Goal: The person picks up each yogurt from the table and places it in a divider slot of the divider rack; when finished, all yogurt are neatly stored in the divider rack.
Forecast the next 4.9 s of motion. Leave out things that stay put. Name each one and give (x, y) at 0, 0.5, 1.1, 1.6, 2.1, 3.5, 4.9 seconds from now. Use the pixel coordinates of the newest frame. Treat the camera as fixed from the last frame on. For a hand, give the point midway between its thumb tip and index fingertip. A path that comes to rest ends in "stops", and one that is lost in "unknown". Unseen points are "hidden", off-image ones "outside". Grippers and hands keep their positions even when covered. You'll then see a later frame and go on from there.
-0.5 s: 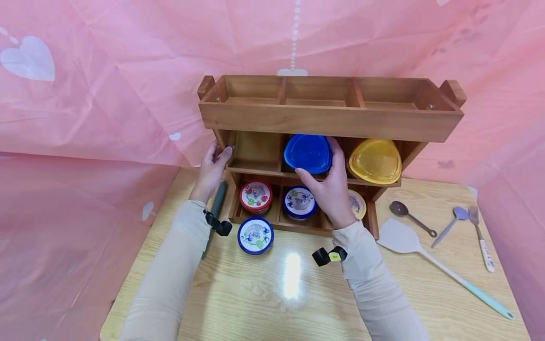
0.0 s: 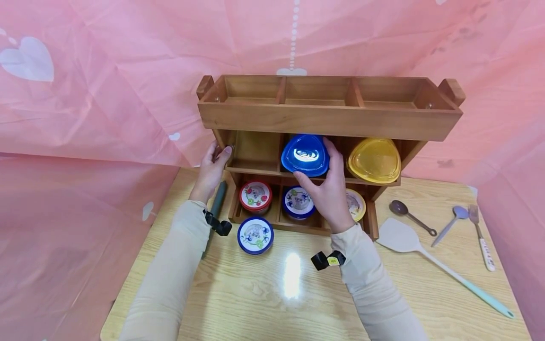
round yogurt cup with blue-rimmed white lid: (255, 236) (255, 236) (255, 236) (255, 236) (255, 236) (261, 232) (247, 155)
right hand: (318, 155) (320, 165) (321, 203) (291, 230) (273, 240) (274, 232) (261, 155)

